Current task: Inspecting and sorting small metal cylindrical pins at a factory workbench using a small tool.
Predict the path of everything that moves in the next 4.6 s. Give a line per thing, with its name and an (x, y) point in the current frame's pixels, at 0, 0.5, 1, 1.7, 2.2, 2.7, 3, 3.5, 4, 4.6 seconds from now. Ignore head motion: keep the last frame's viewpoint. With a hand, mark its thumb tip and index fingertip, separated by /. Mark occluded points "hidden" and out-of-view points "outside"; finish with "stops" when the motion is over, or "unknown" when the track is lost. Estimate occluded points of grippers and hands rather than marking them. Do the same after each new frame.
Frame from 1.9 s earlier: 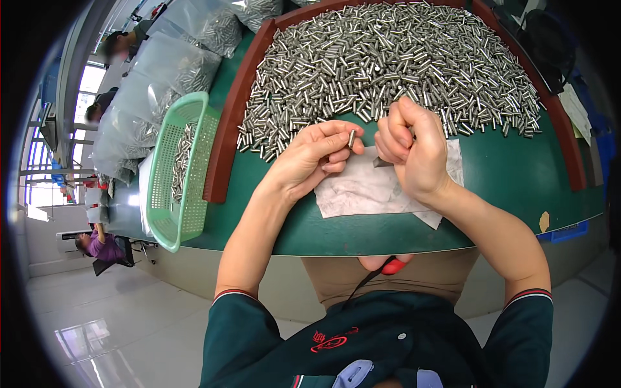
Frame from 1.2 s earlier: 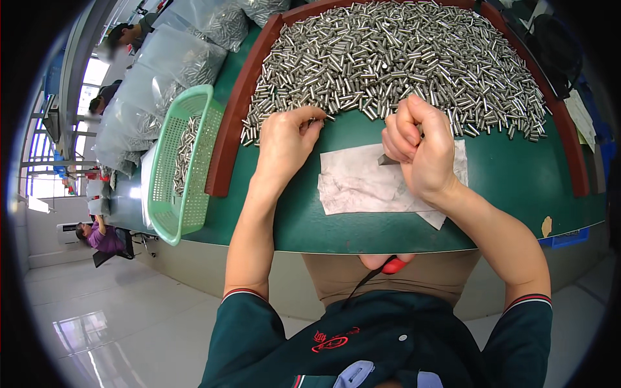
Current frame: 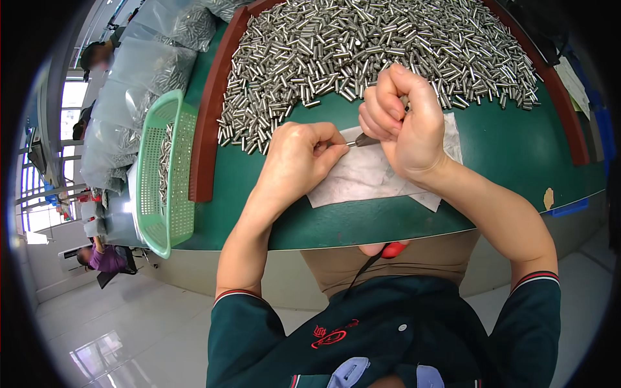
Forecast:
small steel pin: (349, 145) (349, 144) (350, 145) (352, 144) (299, 99) hidden hidden hidden hidden hidden
small steel pin: hidden hidden hidden hidden hidden (315, 101) (314, 102) (349, 147) (349, 148) (340, 134)
handful of steel pins: hidden hidden hidden hidden hidden hidden hidden (317, 149) (318, 149) (299, 137)
left hand: (338, 148)/(335, 146) (339, 152)/(334, 148) (340, 152)/(333, 147) (342, 147)/(336, 144) (294, 107)/(290, 114) (305, 104)/(301, 104) (305, 107)/(304, 103) (336, 151)/(334, 152) (335, 152)/(333, 153) (329, 142)/(325, 144)

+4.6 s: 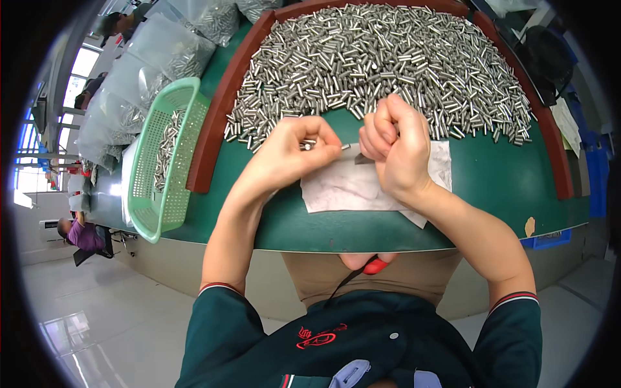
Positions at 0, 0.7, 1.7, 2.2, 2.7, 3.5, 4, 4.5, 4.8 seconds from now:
small steel pin: hidden (312, 97) (350, 164) (350, 163) (350, 163) hidden hidden hidden hidden
small steel pin: hidden hidden hidden hidden hidden hidden (321, 112) (351, 166) (352, 166)
handful of steel pins: (307, 145) hidden hidden hidden hidden (281, 125) (302, 144) (321, 163) (321, 163)
left hand: (334, 153)/(329, 155) (304, 102)/(306, 93) (343, 169)/(333, 166) (344, 167)/(334, 164) (343, 168)/(333, 164) (273, 88)/(292, 99) (322, 120)/(315, 113) (336, 170)/(334, 169) (339, 168)/(334, 167)
right hand: (387, 103)/(391, 139) (387, 96)/(392, 138) (394, 106)/(398, 142) (385, 103)/(388, 145) (398, 94)/(402, 133) stops

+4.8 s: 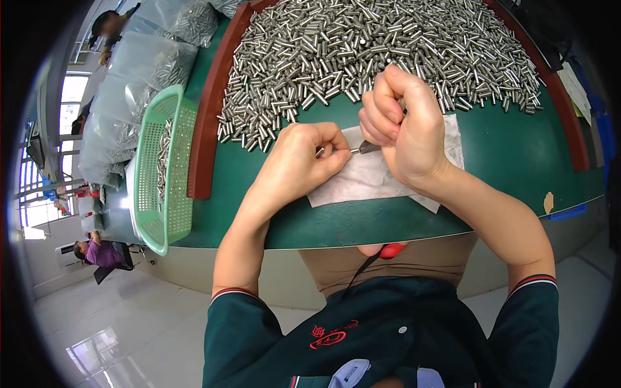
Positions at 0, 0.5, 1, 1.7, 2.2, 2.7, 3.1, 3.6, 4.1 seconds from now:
small steel pin: (354, 151) (354, 153) (353, 151) (319, 104) hidden hidden hidden hidden hidden
handful of steel pins: (320, 152) (321, 153) (321, 153) (297, 132) hidden hidden hidden hidden hidden
small steel pin: hidden hidden hidden hidden hidden hidden hidden (323, 112) (353, 142)
left hand: (341, 156)/(335, 155) (341, 158)/(334, 157) (337, 156)/(334, 157) (311, 103)/(329, 98) (193, 89)/(206, 84) (217, 94)/(207, 90) (306, 108)/(300, 106) (311, 115)/(308, 111) (341, 146)/(333, 144)

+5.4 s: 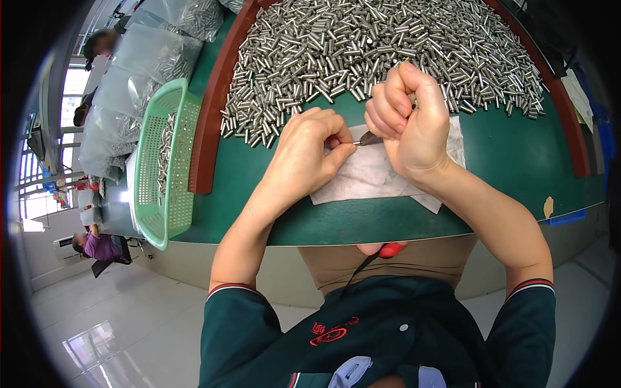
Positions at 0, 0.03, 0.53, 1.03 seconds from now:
small steel pin: (356, 144) (356, 144) (337, 109) hidden
left hand: (346, 148)/(337, 145) (346, 148)/(337, 145) (332, 114)/(338, 110) (287, 84)/(305, 96)

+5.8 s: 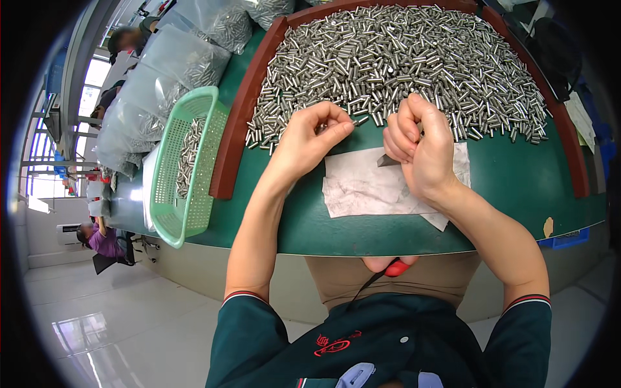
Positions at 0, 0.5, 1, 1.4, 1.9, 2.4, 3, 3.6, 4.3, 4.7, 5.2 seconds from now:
small dark metal blade tool: hidden (388, 160) (388, 160) (387, 159) (381, 163) stops
small steel pin: hidden (345, 121) (358, 148) (366, 167) (367, 166) (368, 167) (369, 166) (335, 120) hidden hidden hidden
left hand: (347, 127)/(344, 127) (338, 119)/(345, 117) (349, 126)/(349, 130) (358, 170)/(349, 166) (358, 169)/(348, 168) (358, 168)/(349, 167) (357, 168)/(349, 166) (326, 113)/(341, 113) (328, 138)/(318, 136) (333, 141)/(320, 142) (347, 128)/(348, 126)

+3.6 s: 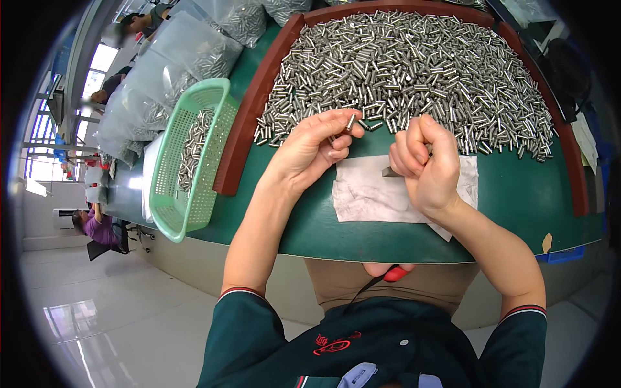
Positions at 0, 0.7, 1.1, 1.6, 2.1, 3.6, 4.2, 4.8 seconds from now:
small steel pin: hidden hidden hidden (364, 130) (368, 134) (380, 171) (370, 141) hidden
left hand: (343, 115)/(357, 116) (340, 139)/(330, 137) (345, 143)/(332, 143) (362, 131)/(363, 129) (364, 137)/(365, 138) (369, 174)/(362, 172) (368, 146)/(366, 146) (339, 123)/(343, 111)

